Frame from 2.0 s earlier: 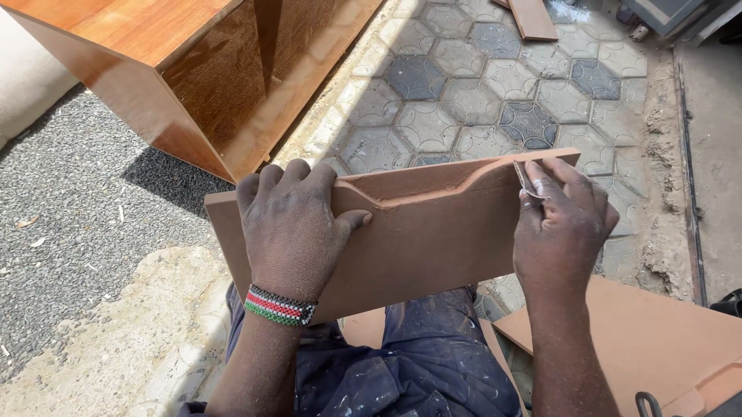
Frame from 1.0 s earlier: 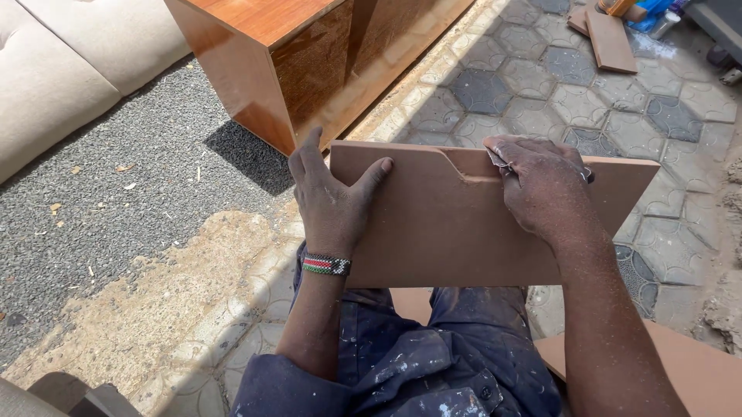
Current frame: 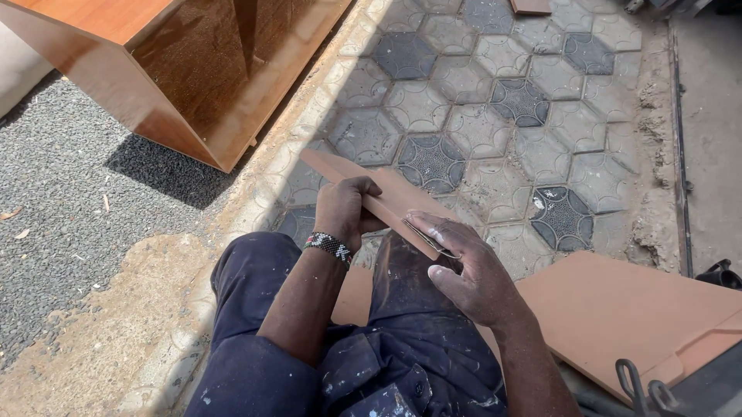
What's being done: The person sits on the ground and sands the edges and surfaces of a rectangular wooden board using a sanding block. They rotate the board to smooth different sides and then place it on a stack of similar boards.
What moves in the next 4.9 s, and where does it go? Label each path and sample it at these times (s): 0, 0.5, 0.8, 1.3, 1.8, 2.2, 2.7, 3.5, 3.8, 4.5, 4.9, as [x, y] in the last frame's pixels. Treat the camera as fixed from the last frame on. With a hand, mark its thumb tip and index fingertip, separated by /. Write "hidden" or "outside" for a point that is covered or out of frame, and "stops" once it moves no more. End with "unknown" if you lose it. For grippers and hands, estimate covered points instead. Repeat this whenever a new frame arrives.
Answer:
narrow brown wooden board: [388, 203] [438, 197] [523, 205] [563, 264] [595, 298] stops
wide brown wooden board: [354, 298] [354, 298] [354, 298] [354, 298] [354, 298] [354, 298] [447, 345] [461, 316] [492, 282] [458, 138] [416, 210]
folded sandpaper: [431, 239] [455, 239] [554, 260] [609, 303] [589, 287] [487, 374] [449, 380] [462, 343] [481, 311] [459, 211] [378, 262]
left hand: [380, 189]/[364, 190] [445, 210]/[429, 203] [503, 211]/[493, 204] [488, 239]/[484, 255] [489, 262]/[479, 284] [498, 297]/[475, 308] [470, 277]/[454, 295] [468, 293]/[447, 293] [468, 264]/[451, 275] [448, 163]/[454, 186] [367, 212]/[362, 224]
right hand: [430, 269]/[408, 224] [440, 243]/[450, 223] [513, 251]/[543, 255] [588, 282]/[597, 290] [581, 277]/[595, 268] [483, 343]/[485, 355] [449, 347]/[452, 345] [460, 327]/[457, 327] [482, 288]/[481, 288] [458, 226]/[467, 194] [371, 266]/[376, 228]

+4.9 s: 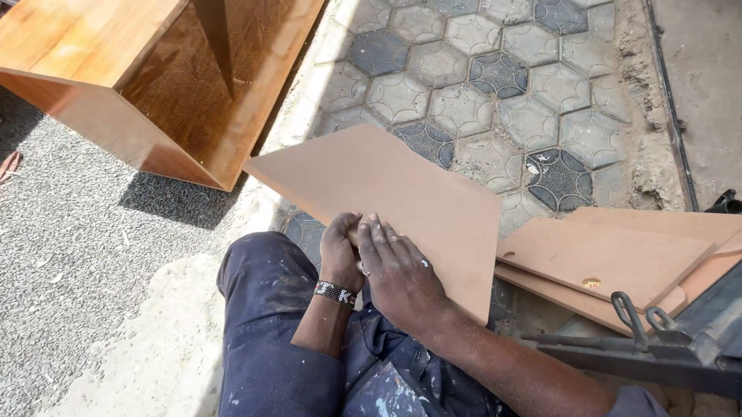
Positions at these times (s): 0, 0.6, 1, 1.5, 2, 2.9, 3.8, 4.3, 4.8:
wide brown wooden board: [394, 203] [375, 196] [378, 198] [354, 217] [365, 201] [346, 226] [334, 210] [363, 218] [341, 224]
folded sandpaper: [371, 257] [401, 188] [401, 230] [385, 212] [388, 224] [426, 245] [383, 306] [477, 234] [424, 271]
left hand: [356, 214]/[353, 226] [388, 252]/[375, 238] [291, 217]/[292, 211] [423, 309]/[417, 300] [302, 211]/[304, 216] [285, 229]/[313, 226] [359, 241]/[362, 247] [339, 260]/[339, 263] [414, 261]/[431, 277]
right hand: [365, 262]/[363, 227] [390, 195]/[389, 169] [395, 235]/[385, 214] [378, 218]/[372, 195] [383, 234]/[378, 202] [434, 259]/[394, 232] [381, 291]/[344, 255] [479, 246]/[455, 215] [436, 295]/[408, 244]

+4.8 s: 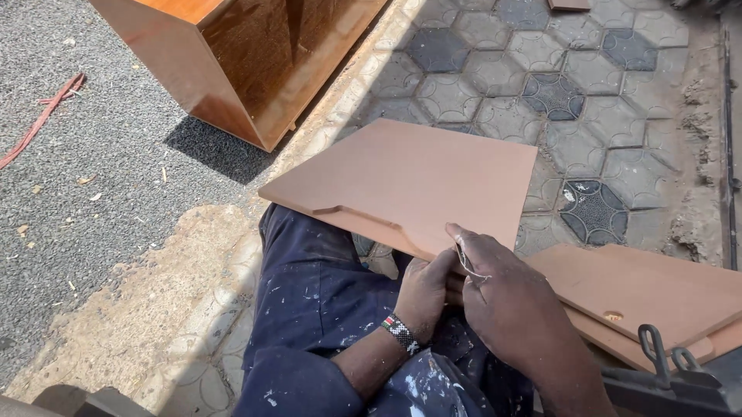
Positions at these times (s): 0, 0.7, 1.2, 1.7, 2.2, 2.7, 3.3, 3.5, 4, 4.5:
wide brown wooden board: [417, 185] [401, 180] [370, 84] [371, 129] [377, 182] [369, 153] [367, 178] [367, 175] [369, 162] [367, 170]
folded sandpaper: [467, 259] [485, 246] [466, 256] [429, 246] [432, 249] [416, 218] [411, 243] [409, 247] [400, 227] [393, 232]
left hand: [452, 252]/[465, 271] [391, 196]/[387, 203] [376, 114]/[376, 75] [386, 147]/[361, 87] [377, 165]/[368, 139] [373, 160]/[364, 134] [374, 166]/[357, 155] [373, 158]/[356, 152] [384, 153]/[361, 146] [380, 162]/[360, 155]
right hand: [475, 284]/[455, 231] [471, 274]/[472, 232] [445, 269]/[444, 210] [411, 258]/[414, 229] [432, 220]/[423, 215] [415, 185]/[421, 202] [402, 216]/[432, 221] [393, 219]/[422, 233] [379, 205]/[394, 218] [377, 208]/[393, 220]

